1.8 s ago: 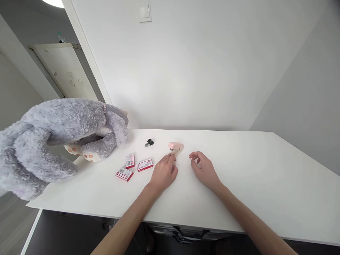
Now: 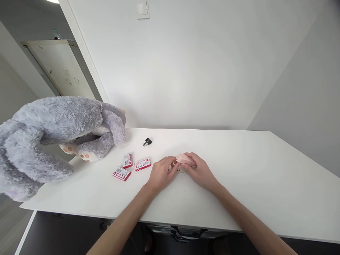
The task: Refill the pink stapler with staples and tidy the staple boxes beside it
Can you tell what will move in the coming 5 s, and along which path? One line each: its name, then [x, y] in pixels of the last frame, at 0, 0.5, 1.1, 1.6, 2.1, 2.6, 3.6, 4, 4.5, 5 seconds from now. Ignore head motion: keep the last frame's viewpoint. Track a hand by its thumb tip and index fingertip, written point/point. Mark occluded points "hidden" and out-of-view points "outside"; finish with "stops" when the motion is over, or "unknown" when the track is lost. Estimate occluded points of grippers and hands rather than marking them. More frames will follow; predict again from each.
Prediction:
red and white staple box: [142, 164] [142, 164] [142, 164] [142, 164] [142, 164] [142, 164] [146, 163] [153, 174] [161, 181] [164, 185]
left hand: [178, 164]/[178, 165] [180, 164]/[178, 167] [181, 168]/[180, 169] [183, 172]/[181, 165] [178, 165]/[177, 162] [178, 165]/[178, 159] [150, 168]/[146, 158] [154, 178]/[151, 168] [161, 188]/[160, 174] [164, 192]/[164, 177]
right hand: [183, 164]/[182, 158] [185, 162]/[183, 157] [187, 159]/[184, 156] [200, 147]/[196, 152] [204, 149]/[206, 148] [203, 155]/[203, 151] [186, 178]/[184, 181] [185, 178]/[182, 181] [180, 180]/[173, 179] [176, 186]/[167, 183]

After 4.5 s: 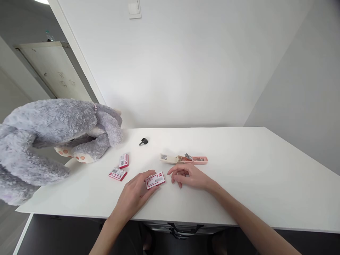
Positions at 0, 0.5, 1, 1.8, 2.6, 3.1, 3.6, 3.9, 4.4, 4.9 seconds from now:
red and white staple box: [155, 180] [158, 184] [160, 178] [163, 174] [164, 171] [163, 177] [164, 180] [153, 170] [141, 164] [140, 161]
small silver strip of staples: hidden hidden hidden [150, 179] [158, 181] stops
left hand: [155, 187]/[154, 173] [159, 191]/[159, 177] [157, 187]/[158, 175] [153, 183]/[156, 176] [153, 182]/[155, 177] [155, 185]/[155, 186] [157, 189]/[157, 186] [147, 177]/[146, 178] [142, 174]/[140, 170] [148, 179]/[149, 174]
right hand: [175, 178]/[168, 178] [170, 184]/[161, 182] [169, 175]/[166, 177] [173, 173]/[173, 176] [173, 171]/[174, 170] [172, 176]/[171, 170] [171, 178]/[169, 173] [172, 178]/[169, 167] [173, 176]/[169, 174] [171, 181]/[168, 178]

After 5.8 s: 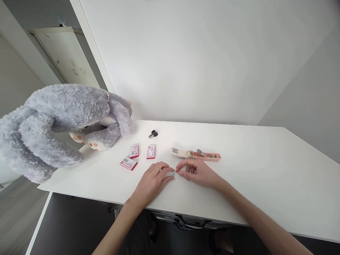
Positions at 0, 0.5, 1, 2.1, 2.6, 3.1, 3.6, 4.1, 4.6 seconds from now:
small silver strip of staples: [172, 174] [178, 168] [184, 163] [200, 143] stops
left hand: [171, 177]/[174, 171] [181, 179]/[183, 174] [178, 173]/[179, 155] [175, 172]/[177, 162] [175, 173]/[177, 163] [175, 173]/[179, 166] [177, 177]/[182, 170] [177, 176]/[182, 171] [175, 175]/[180, 170]
right hand: [180, 173]/[177, 172] [181, 176]/[178, 171] [185, 167]/[182, 163] [204, 143]/[202, 143] [202, 145]/[203, 145] [203, 144]/[204, 144] stops

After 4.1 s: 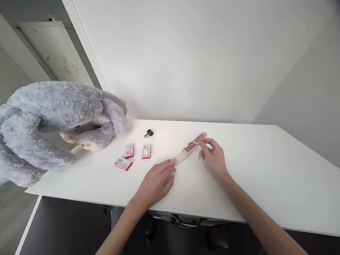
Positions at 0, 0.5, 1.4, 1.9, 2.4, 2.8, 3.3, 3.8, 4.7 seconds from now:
pink and cream stapler: [188, 149] [188, 151] [189, 152] [189, 152] [188, 152] [188, 152] [188, 153] [180, 160] [178, 164]
right hand: [200, 141]/[199, 142] [199, 142]/[197, 143] [198, 143]/[200, 145] [196, 146]/[194, 148] [195, 147]/[191, 146] [195, 147]/[192, 147] [194, 147]/[193, 148] [186, 156]/[186, 157] [189, 150]/[188, 153]

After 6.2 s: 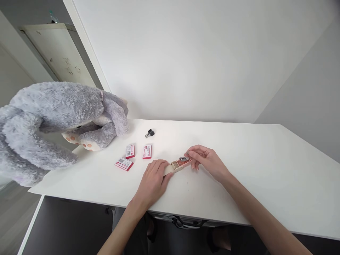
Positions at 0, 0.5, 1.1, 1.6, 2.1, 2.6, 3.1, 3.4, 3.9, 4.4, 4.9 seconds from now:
right hand: [190, 152]/[188, 155] [188, 154]/[186, 158] [186, 155]/[183, 154] [186, 157]/[186, 153] [187, 158]/[186, 154] [186, 158]/[186, 155] [187, 158]/[185, 158] [187, 158]/[186, 157] [192, 152]/[191, 154] [197, 145]/[195, 146] [188, 155]/[184, 149]

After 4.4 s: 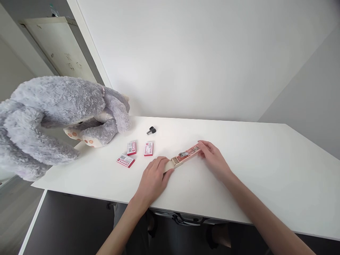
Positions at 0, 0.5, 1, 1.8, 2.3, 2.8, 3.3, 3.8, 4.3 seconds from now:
pink and cream stapler: [181, 158] [182, 159] [181, 163] [181, 158] [190, 150] [198, 143] [199, 142] [198, 145] [192, 159]
red and white staple box: [149, 148] [149, 148] [149, 148] [149, 148] [149, 148] [149, 148] [149, 148] [150, 147] [179, 159]
left hand: [171, 169]/[170, 162] [173, 171]/[172, 163] [178, 176]/[178, 167] [172, 171]/[172, 160] [170, 170]/[172, 161] [169, 170]/[171, 162] [169, 170]/[171, 162] [162, 164]/[156, 147] [174, 173]/[183, 160]
right hand: [199, 143]/[197, 144] [191, 152]/[186, 146] [183, 163]/[179, 161] [183, 158]/[178, 154] unknown

